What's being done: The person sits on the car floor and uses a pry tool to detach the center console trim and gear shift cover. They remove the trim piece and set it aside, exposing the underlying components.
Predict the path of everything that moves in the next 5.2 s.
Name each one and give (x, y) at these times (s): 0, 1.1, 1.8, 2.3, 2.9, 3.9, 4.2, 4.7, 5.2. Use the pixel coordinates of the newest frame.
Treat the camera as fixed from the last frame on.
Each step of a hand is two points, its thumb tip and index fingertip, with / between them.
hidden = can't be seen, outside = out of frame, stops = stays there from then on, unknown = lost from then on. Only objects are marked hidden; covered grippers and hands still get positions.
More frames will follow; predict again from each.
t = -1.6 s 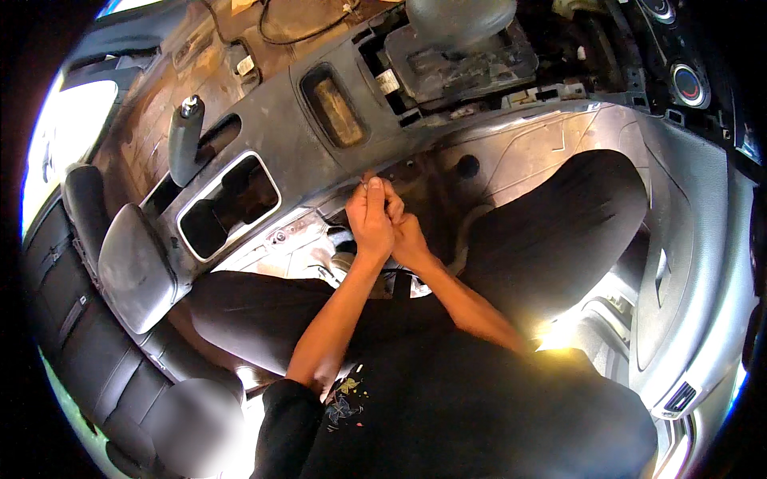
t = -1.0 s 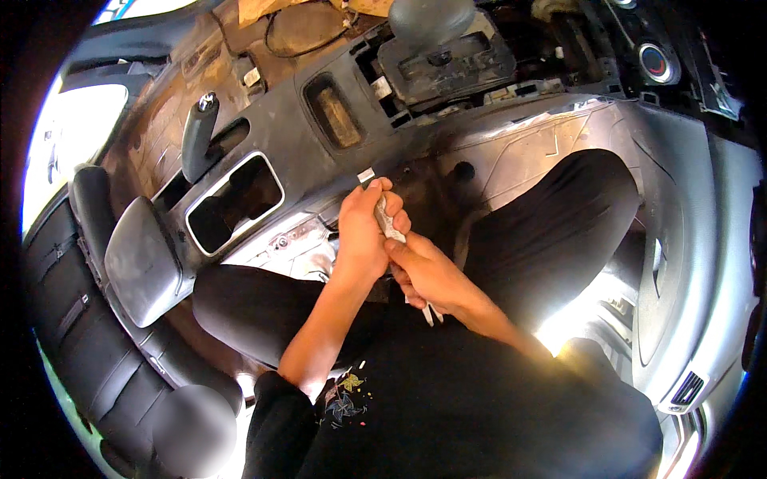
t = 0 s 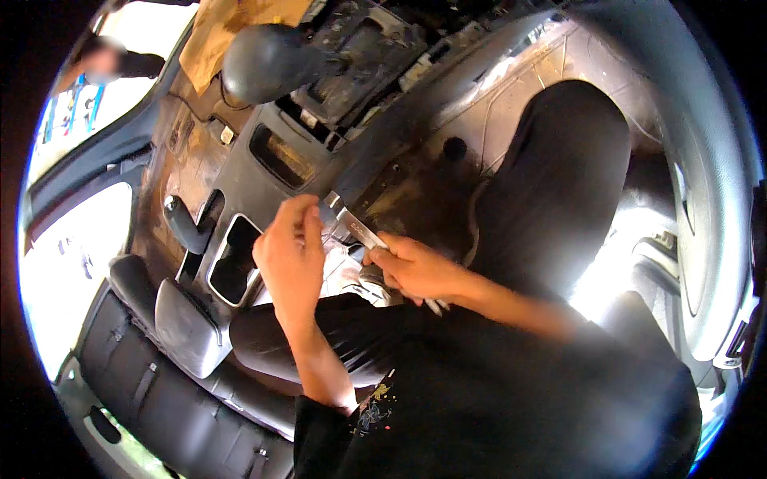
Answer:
forked metal trim pry tool: (374, 243) (362, 262) (304, 285) (383, 244) (386, 235) (395, 229) stops
left hand: (316, 210)/(312, 203) (310, 205)/(297, 181) (311, 206)/(296, 183) (308, 209)/(297, 173) (330, 199)/(311, 177) (330, 200)/(316, 175) (361, 171)/(339, 132) (365, 156)/(343, 132) (347, 158)/(339, 134)
right hand: (372, 254)/(371, 255) (324, 243)/(326, 262) (289, 248)/(284, 239) (371, 232)/(368, 226) (372, 238)/(376, 234) (381, 230)/(393, 224) stops

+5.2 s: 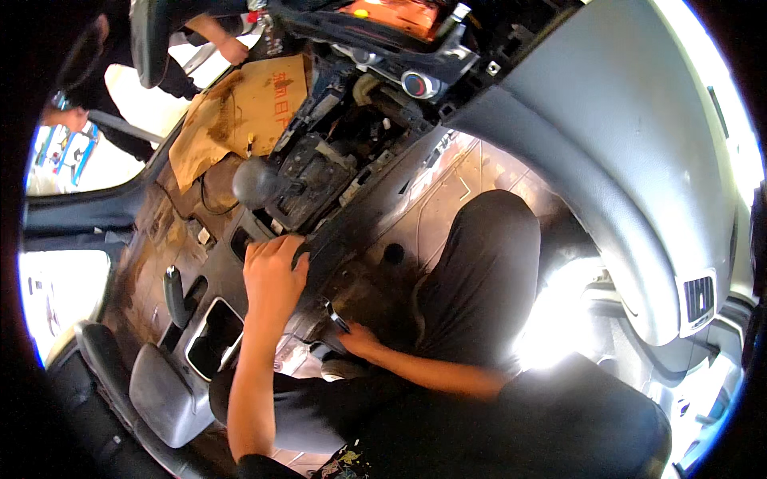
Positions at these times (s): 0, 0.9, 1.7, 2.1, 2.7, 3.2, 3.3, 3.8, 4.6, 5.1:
forked metal trim pry tool: (345, 328) (337, 339) (330, 346) (383, 319) (454, 190) (464, 171) (466, 172) (461, 179) (431, 177) (461, 177)
left hand: (304, 258)/(298, 239) (400, 163)/(381, 157) (372, 167)/(364, 165) (380, 171)/(367, 151) (365, 170)/(359, 158) (377, 172)/(362, 161) (381, 172)/(365, 160) (389, 176)/(369, 161) (386, 179)/(364, 169) (393, 171)/(380, 160)
right hand: (337, 332)/(343, 325) (331, 344)/(338, 338) (326, 349)/(330, 342) (378, 335)/(370, 327) (453, 194)/(447, 201) (458, 165)/(452, 180) (459, 166)/(453, 182) (449, 158)/(456, 186) (431, 155)/(434, 185) (445, 148)/(451, 175)

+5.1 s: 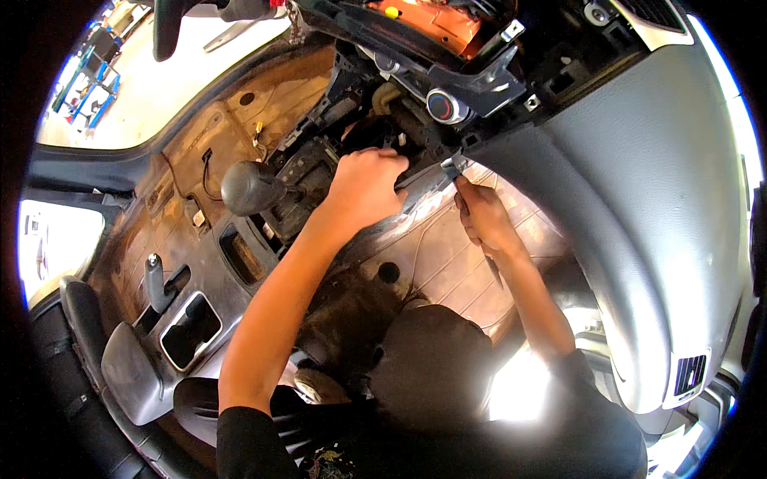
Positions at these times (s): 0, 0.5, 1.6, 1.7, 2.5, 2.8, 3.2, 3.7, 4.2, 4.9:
forked metal trim pry tool: (472, 212) (472, 202) (426, 286) (427, 287) (404, 294) (427, 299) (406, 287) (405, 257) (469, 246) (166, 186)
left hand: (401, 193)/(390, 178) (394, 185)/(394, 171) (402, 193)/(399, 183) (401, 192)/(400, 182) (289, 289)/(260, 279) (280, 298)/(261, 283) (274, 309)/(258, 290) (271, 298)/(262, 281) (271, 300)/(263, 281) (167, 242)/(155, 196)
right hand: (461, 177)/(462, 208) (457, 188)/(448, 195) (419, 289)/(419, 289) (419, 291)/(419, 289) (394, 304)/(401, 295) (417, 306)/(424, 299) (395, 290)/(398, 281) (413, 271)/(408, 261) (480, 250)/(475, 241) (204, 184)/(181, 176)

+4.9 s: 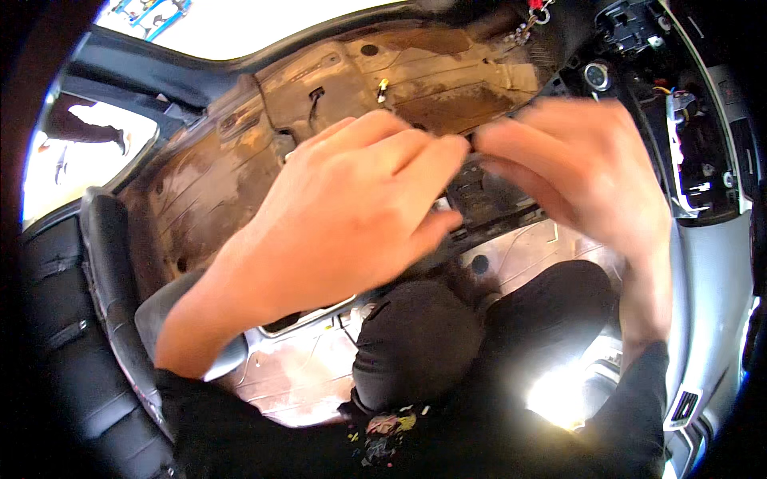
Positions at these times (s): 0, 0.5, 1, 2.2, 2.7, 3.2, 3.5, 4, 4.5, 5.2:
forked metal trim pry tool: (471, 141) (340, 92) (359, 105) (329, 114) (336, 117) (348, 102) (362, 102) (360, 97) (387, 98) (372, 103)
left hand: (443, 205)/(461, 147) (355, 96)/(355, 93) (375, 113)/(374, 104) (373, 126)/(370, 142) (386, 130)/(390, 134) (388, 127)/(387, 137) (388, 124)/(385, 137) (386, 128)/(386, 144) (391, 162)/(388, 166) (389, 167)/(389, 165)
right hand: (521, 168)/(508, 148) (471, 118)/(451, 101) (486, 141)/(465, 139) (530, 196)/(517, 172) (533, 195)/(520, 173) (523, 185)/(512, 165) (515, 158)/(504, 143) (346, 53)/(344, 71) (342, 51)/(362, 107) (342, 17)/(336, 63)

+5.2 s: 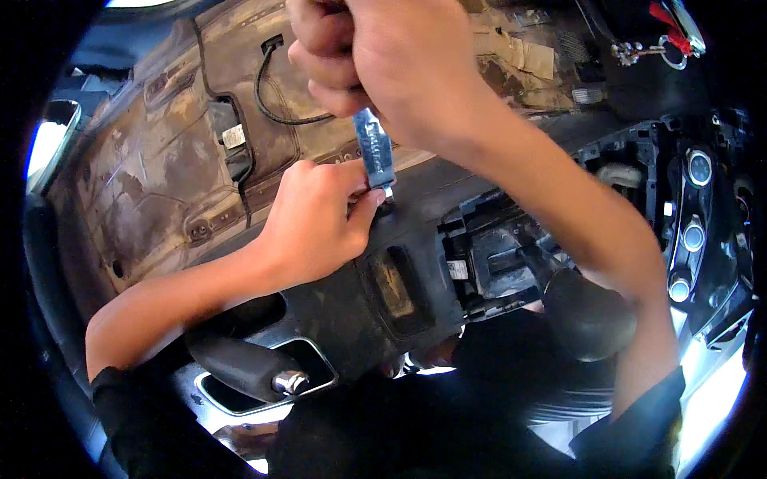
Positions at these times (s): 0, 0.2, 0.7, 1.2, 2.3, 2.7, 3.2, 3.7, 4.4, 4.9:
forked metal trim pry tool: (363, 102) (365, 98) (363, 127) (360, 137) (342, 147) (369, 185) (400, 118) (455, 142) (452, 123) (489, 96)
left hand: (372, 197)/(371, 192) (372, 198)/(377, 190) (387, 183)/(386, 185) (379, 166)/(380, 185) (356, 197)/(374, 202) (358, 177)/(370, 193) (343, 189)/(352, 206) (395, 201)/(393, 205) (406, 198)/(396, 203) (416, 211)/(412, 208)
right hand: outside/(292, 6) outside/(315, 4) (335, 41)/(329, 63) (328, 63)/(325, 84) outside/(338, 58) outside/(430, 131) (384, 34)/(377, 51) (510, 17)/(476, 60) (467, 31)/(452, 53) outside/(501, 19)

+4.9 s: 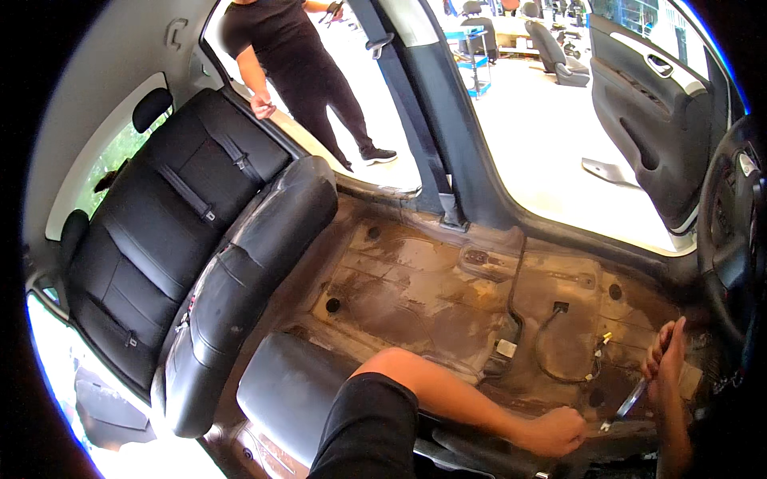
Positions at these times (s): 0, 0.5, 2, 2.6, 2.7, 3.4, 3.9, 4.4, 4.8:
forked metal trim pry tool: (642, 386) (637, 394) (627, 410) (617, 380) (615, 382) (641, 379) (649, 375) (660, 334) (685, 405)
left hand: (571, 442)/(569, 440) (572, 458)/(578, 446) (562, 473)/(591, 453) (551, 460)/(582, 435) (553, 458)/(584, 434) (550, 453)/(581, 429) (546, 455)/(585, 421) (550, 451)/(585, 426) (551, 451)/(577, 426)
right hand: (683, 318)/(666, 340) (682, 328)/(659, 353) (635, 359)/(629, 369) (628, 305)/(620, 327) (626, 315)/(619, 333) (668, 315)/(650, 334) (662, 323)/(642, 343) (691, 271)/(678, 284) (704, 358)/(683, 365)

